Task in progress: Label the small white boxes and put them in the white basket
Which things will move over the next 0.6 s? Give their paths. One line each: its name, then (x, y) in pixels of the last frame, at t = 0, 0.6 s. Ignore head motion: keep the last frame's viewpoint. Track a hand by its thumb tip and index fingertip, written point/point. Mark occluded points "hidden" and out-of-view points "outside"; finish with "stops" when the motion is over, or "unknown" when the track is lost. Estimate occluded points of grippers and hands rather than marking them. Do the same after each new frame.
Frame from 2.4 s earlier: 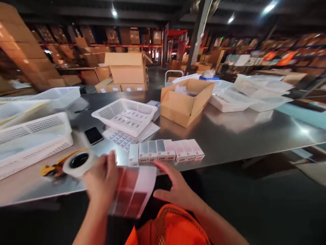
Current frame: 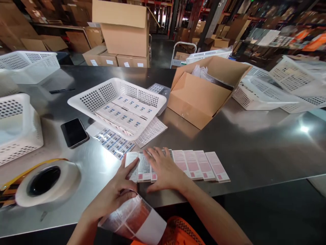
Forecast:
label backing sheet: (133, 219) (142, 237)
small white box: (131, 165) (128, 181)
small white box: (144, 167) (142, 181)
small white box: (180, 163) (179, 171)
left hand: (135, 190)/(135, 196) (134, 207)/(135, 212)
right hand: (145, 190)/(144, 151) (169, 199)/(165, 151)

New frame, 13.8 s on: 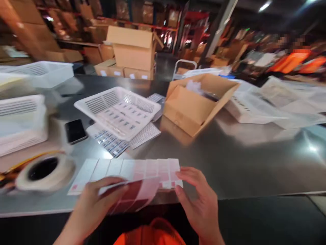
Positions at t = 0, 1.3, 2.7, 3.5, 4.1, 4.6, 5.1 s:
label backing sheet: hidden (137, 193) (109, 205) (130, 222) (133, 217) (132, 213) (131, 213)
silver text label: hidden hidden (142, 213) (138, 173) stops
right hand: (178, 186)/(177, 178) (161, 184)/(154, 185) (156, 208)/(159, 209) (139, 163)/(143, 161) (140, 160)/(142, 163) stops

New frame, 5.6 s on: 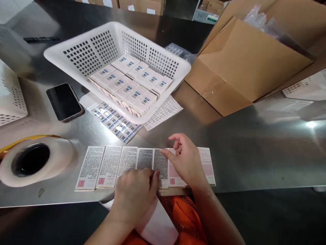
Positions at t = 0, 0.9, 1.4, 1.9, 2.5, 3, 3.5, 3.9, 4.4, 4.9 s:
label backing sheet: (157, 223) (171, 213) (162, 211) (152, 210) outside (166, 241) outside outside (163, 223) (149, 212)
silver text label: hidden hidden hidden (158, 185) (210, 171) (222, 165) (192, 192) (189, 187) (178, 168) (177, 165)
left hand: (153, 171)/(149, 184) (180, 198)/(170, 184) (157, 197)/(160, 191) (151, 196)/(154, 181) (163, 186)/(158, 196) (180, 186)/(172, 165) (183, 196)/(180, 184) (178, 189)/(172, 205) (169, 171)/(166, 184) (167, 169)/(166, 182)
right hand: (165, 148)/(169, 141) (181, 196)/(177, 197) (177, 196)/(175, 205) (168, 205)/(163, 209) (219, 195)/(236, 199) (230, 182)/(233, 192) (210, 205)/(221, 208) (198, 177)/(206, 180) (179, 152)/(180, 154) (177, 148)/(179, 153)

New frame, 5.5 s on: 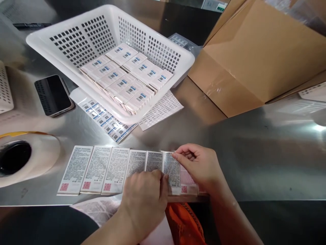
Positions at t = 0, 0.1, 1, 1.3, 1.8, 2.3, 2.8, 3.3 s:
label backing sheet: (135, 221) (135, 223) (144, 226) (144, 232) outside (170, 220) (165, 226) outside
left hand: (162, 174)/(159, 189) (162, 174)/(159, 188) (161, 172)/(157, 184) (161, 176)/(156, 190) (157, 187)/(139, 214) (146, 217)/(132, 164) outside/(120, 221) outside/(158, 237)
right hand: (173, 152)/(175, 156) (174, 152)/(174, 156) (174, 153)/(175, 158) (175, 153)/(181, 141) (189, 213)/(189, 187) (228, 220)/(237, 188) outside/(204, 236) outside

